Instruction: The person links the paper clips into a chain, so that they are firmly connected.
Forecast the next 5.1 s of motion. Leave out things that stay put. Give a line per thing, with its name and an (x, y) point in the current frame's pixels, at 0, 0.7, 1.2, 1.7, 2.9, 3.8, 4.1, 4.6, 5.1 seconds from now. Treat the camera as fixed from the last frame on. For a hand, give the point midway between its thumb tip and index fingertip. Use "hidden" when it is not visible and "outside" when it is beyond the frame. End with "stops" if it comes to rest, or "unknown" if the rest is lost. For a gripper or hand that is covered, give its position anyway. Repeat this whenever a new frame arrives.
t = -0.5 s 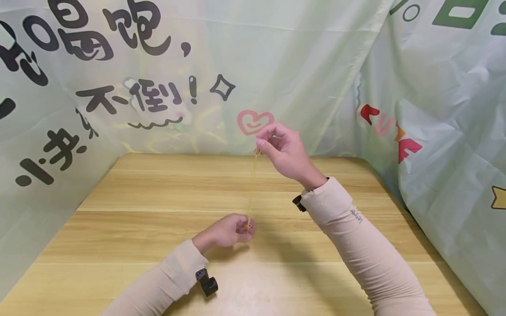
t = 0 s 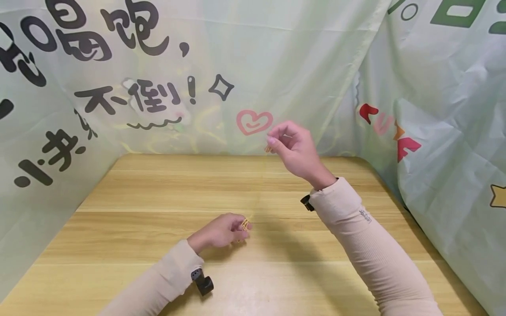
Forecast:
gold paper clip chain: (259, 190) (260, 196) (264, 196) (262, 204) (251, 232) (247, 225) (248, 225) (251, 220) (252, 221)
left hand: (252, 236) (230, 224) (223, 223) (225, 217) (241, 203) (245, 202) stops
right hand: (274, 140) (300, 152) (311, 158) (305, 171) (263, 199) (256, 202) stops

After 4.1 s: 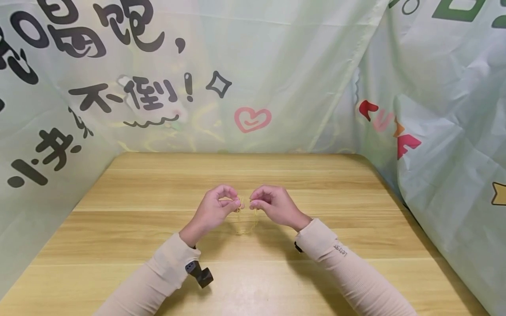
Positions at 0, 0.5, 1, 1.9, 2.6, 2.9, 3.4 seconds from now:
gold paper clip chain: (247, 225) (250, 219) (251, 220) (252, 213) (250, 216) stops
left hand: (243, 201) (245, 200) (245, 200) (248, 210) (248, 213) (251, 215) (255, 210)
right hand: (255, 204) (253, 206) (253, 204) (263, 195) (264, 212) (260, 213) (264, 205)

